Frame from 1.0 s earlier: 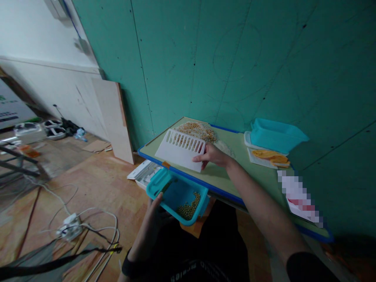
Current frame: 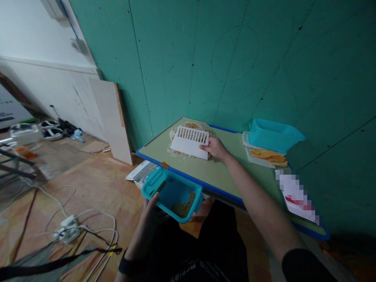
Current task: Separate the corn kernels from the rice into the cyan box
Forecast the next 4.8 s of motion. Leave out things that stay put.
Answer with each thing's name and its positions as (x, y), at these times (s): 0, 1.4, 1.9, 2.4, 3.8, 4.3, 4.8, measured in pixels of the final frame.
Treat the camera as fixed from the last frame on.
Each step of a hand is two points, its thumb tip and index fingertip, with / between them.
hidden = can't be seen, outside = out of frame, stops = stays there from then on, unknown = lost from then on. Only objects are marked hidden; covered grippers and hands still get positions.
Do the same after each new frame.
white slotted plastic scraper: (190, 142) (185, 145) (184, 147) (185, 146) (211, 155) (205, 157) (200, 161)
right hand: (196, 149)/(199, 145) (191, 151)/(196, 147) (189, 153)/(195, 149) (190, 152)/(196, 148) (217, 163)/(223, 160) (212, 163)/(217, 161) (207, 168)/(212, 165)

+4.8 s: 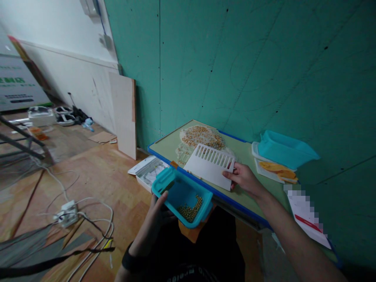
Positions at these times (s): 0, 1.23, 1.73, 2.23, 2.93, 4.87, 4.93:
white slotted plastic scraper: (210, 165) (206, 159) (204, 161) (204, 162) (211, 164) (206, 166) (207, 166)
cyan box with corn kernels: (182, 197) (173, 191) stops
left hand: (167, 188)/(163, 186) (159, 185)/(155, 185) unknown
right hand: (218, 173)/(222, 171) (211, 167)/(217, 165) (209, 168)/(215, 167) (209, 170)/(215, 168) (216, 172)/(222, 171) (212, 173)/(219, 173) (213, 174)/(219, 174)

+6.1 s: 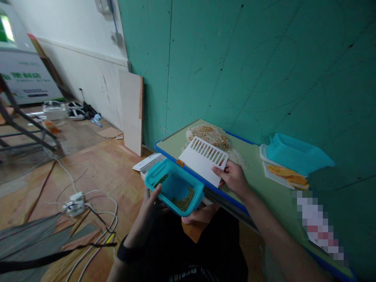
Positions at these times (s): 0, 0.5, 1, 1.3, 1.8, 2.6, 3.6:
white slotted plastic scraper: (204, 161) (204, 160) (204, 160) (202, 160) (198, 160) (185, 163) (199, 160)
right hand: (208, 168)/(214, 167) (209, 168)/(214, 166) (209, 167)/(215, 166) (209, 167)/(214, 166) (205, 169)/(206, 171) (205, 176)/(198, 176) (208, 176)/(204, 173)

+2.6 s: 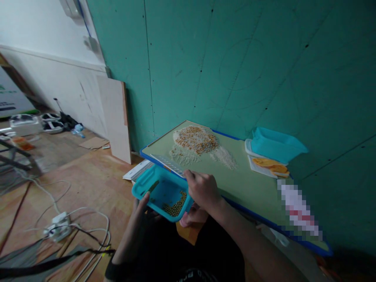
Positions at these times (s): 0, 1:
white slotted plastic scraper: (172, 167) (185, 162)

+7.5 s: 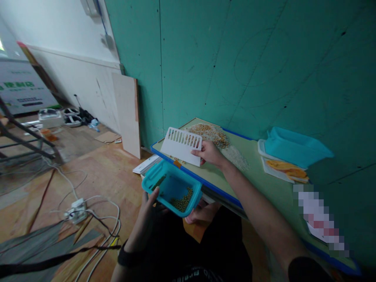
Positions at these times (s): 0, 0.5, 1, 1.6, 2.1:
right hand: (188, 154)/(190, 149) (187, 156)/(190, 152) (188, 156)/(189, 152) (189, 159)/(189, 157) (188, 162)/(186, 160)

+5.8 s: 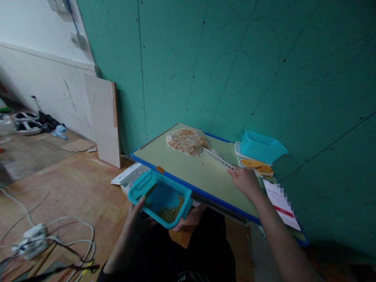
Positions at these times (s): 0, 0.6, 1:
white slotted plastic scraper: (219, 160) (225, 158) (223, 168)
cyan box with corn kernels: hidden (168, 203) (177, 207)
right hand: (231, 170)/(229, 172) (234, 170)/(235, 174) (234, 181)/(234, 187)

